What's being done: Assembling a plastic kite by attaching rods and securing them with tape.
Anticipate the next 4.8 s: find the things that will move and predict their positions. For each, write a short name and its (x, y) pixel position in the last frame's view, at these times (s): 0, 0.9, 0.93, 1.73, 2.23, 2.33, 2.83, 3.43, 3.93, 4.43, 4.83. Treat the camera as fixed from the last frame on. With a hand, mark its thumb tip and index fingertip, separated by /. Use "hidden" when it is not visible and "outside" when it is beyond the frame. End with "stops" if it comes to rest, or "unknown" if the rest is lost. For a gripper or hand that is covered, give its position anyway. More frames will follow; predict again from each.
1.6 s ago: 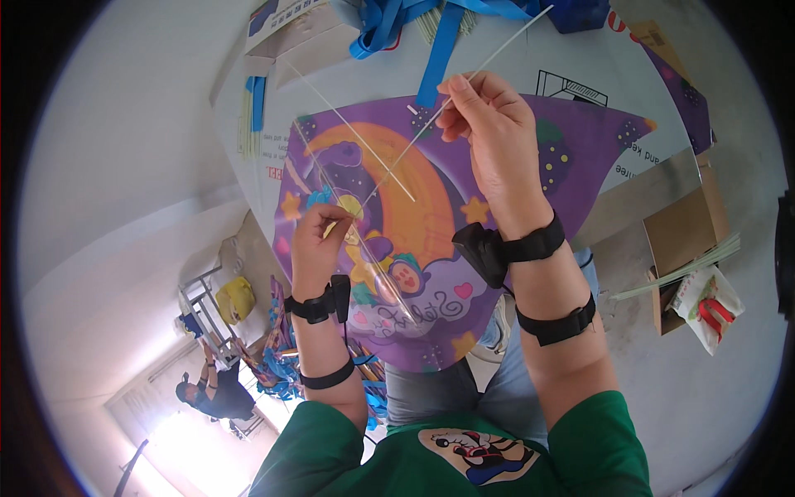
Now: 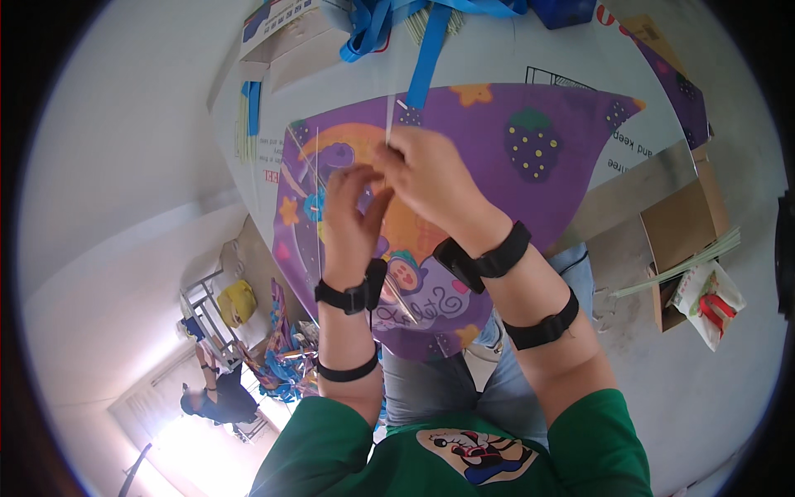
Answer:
purple printed kite sheet: (435, 230) (435, 230) (435, 230) (435, 230) (435, 230) (435, 230) (435, 230) (435, 230) (435, 230) (435, 230) (367, 235)
thin white kite rod: (389, 130) (519, 66) (523, 64) (507, 80) (512, 73) (514, 79) (476, 83) (441, 221) (313, 377) (335, 407) (441, 297)
small white rod connector: (402, 104) (392, 140) (390, 139) (353, 132) (344, 136) (339, 137) (323, 164) hidden hidden hidden (442, 304)
left hand: (382, 186)/(376, 178) (389, 133)/(383, 127) (386, 133)/(380, 127) (350, 141)/(352, 127) (346, 145)/(341, 132) (341, 147)/(332, 131) (322, 174)/(329, 153) (323, 279)/(328, 272) (280, 366)/(281, 360) (343, 410)/(349, 403) (436, 284)/(416, 242)
right hand: (375, 164)/(390, 169) (468, 74)/(455, 97) (469, 74)/(455, 96) (475, 72)/(455, 90) (447, 78)/(439, 94) (426, 89)/(427, 103) (397, 115)/(404, 127) (344, 269)/(340, 265) (403, 408)/(402, 397) (476, 462)/(478, 454) (588, 351)/(589, 350)

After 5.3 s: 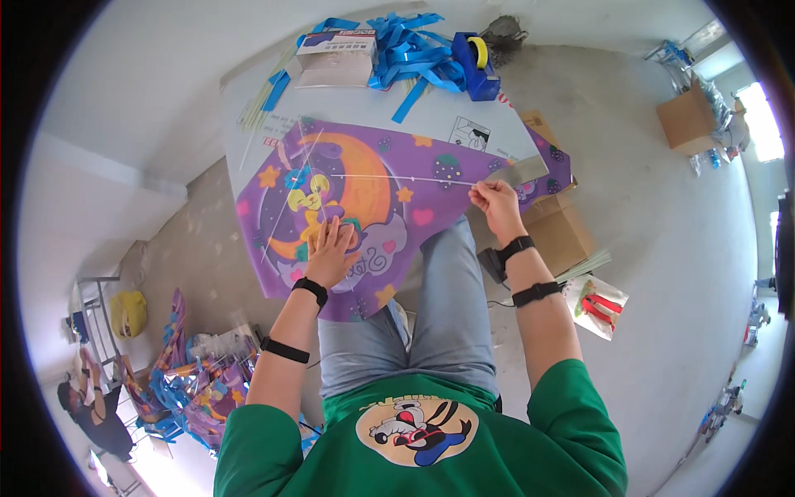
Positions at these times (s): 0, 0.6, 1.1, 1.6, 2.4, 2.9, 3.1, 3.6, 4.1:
thin white kite rod: (404, 178) (405, 146) (403, 139) (404, 139) (410, 142) (415, 144) (423, 144) stops
small white rod connector: (412, 180) (421, 149) (422, 145) (420, 146) hidden hidden hidden hidden hidden
left hand: (356, 257)/(350, 227) (398, 186)/(400, 168) (412, 176)/(416, 153) (417, 152)/(422, 140) stops
right hand: (479, 183)/(480, 186) (485, 164)/(489, 165) (485, 160)/(486, 161) (484, 162)/(483, 162) (489, 162)/(488, 163) (491, 161)/(490, 162) (500, 161)/(500, 158) (502, 162)/(505, 159) (491, 165)/(491, 162)

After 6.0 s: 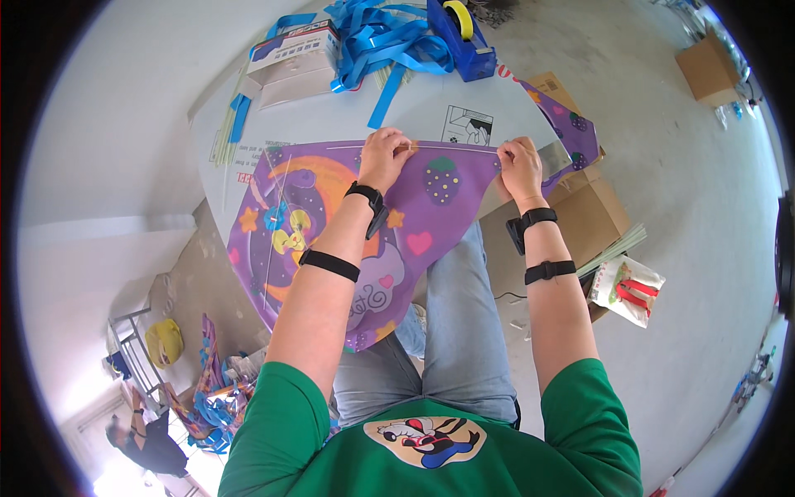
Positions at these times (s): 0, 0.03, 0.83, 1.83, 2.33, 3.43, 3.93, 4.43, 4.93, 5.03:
purple printed kite sheet: (333, 221) (333, 221) (334, 220) (334, 214) (333, 216) (332, 215) (324, 220) (353, 219) stops
thin white kite rod: (273, 221) (273, 221) (273, 221) (273, 221) (273, 221) (273, 221) (273, 221) (283, 205) (275, 211) (280, 219)
left hand: (409, 153)/(407, 144) (409, 153)/(407, 144) (410, 154)/(407, 144) (407, 154)/(405, 143) (408, 155)/(406, 144) (410, 154)/(406, 143) (405, 147)/(399, 135) (286, 246)/(279, 246) (277, 250)/(272, 254) (275, 254)/(270, 259)
right hand: (504, 153)/(502, 154) (504, 153)/(502, 154) (506, 154)/(503, 154) (520, 145)/(518, 145) (525, 155)/(521, 153) (516, 166)/(510, 158) (527, 160)/(521, 152) (543, 182)/(543, 173) (557, 134)/(557, 133) (539, 103)/(538, 103)

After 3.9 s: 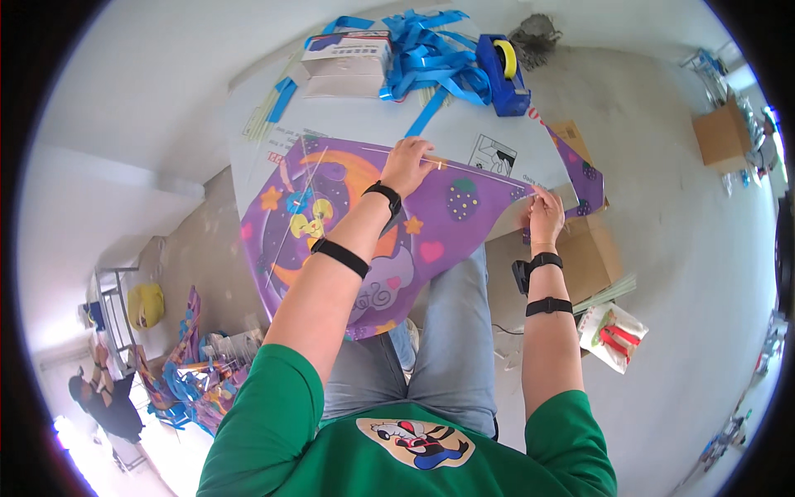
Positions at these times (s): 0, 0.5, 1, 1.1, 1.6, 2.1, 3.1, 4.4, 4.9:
purple printed kite sheet: (342, 217) (368, 226) stops
thin white kite rod: (293, 209) (305, 195) (294, 200) (297, 209) (304, 197) (495, 205) (533, 189) (288, 208) (289, 205)
strip of clear tape: hidden hidden hidden hidden (514, 89) (531, 111) (542, 204) (537, 195) (545, 195)
left hand: (432, 165)/(429, 153) (299, 234)/(292, 232) (287, 237)/(282, 240) (284, 241)/(279, 244) (308, 243)/(309, 236) (498, 231)/(498, 231) (533, 205)/(531, 203) (295, 214)/(287, 216) (499, 131)/(498, 138)
right hand: (537, 197)/(533, 189) (548, 220)/(549, 211) (568, 178)/(568, 177) (558, 147)/(556, 147) (518, 90)/(518, 95) (543, 128)/(546, 135) (552, 272)/(549, 277) (560, 273)/(557, 275) (579, 280)/(575, 283)

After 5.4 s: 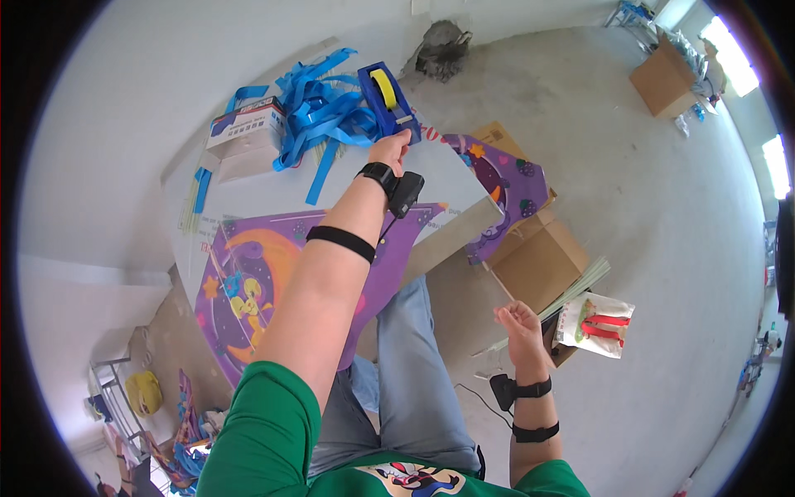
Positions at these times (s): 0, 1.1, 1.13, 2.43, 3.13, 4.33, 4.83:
strip of clear tape: (462, 224) (372, 343) (369, 348) (324, 231) (344, 211) (351, 209) (355, 209)
left hand: (410, 128)/(407, 134) (255, 304)/(249, 299) (250, 315)/(244, 310) (218, 245)/(219, 241) (256, 219)/(256, 220) (269, 216)/(269, 216) (271, 216)/(271, 215)
right hand: (502, 310)/(502, 313) (495, 373)/(498, 367) (494, 376)/(496, 369) (455, 217)/(458, 210) (447, 197)/(453, 189) stops

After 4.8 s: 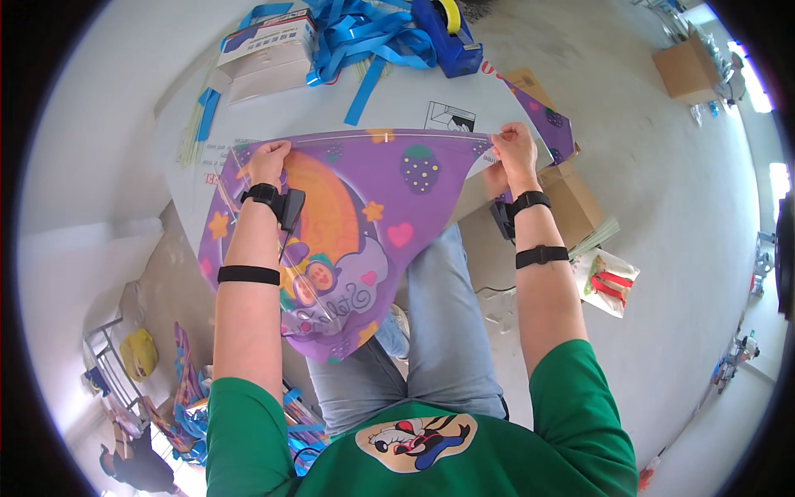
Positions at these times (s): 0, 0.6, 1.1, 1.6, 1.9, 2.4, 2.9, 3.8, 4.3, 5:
right hand: (493, 137)/(501, 131) (495, 137)/(501, 131) (495, 137)/(501, 131) (494, 137)/(500, 131) (494, 137)/(500, 132) (494, 138)/(500, 133) (492, 138)/(500, 133) (491, 137)/(504, 132) (498, 137)/(511, 135) (476, 158)/(486, 134)

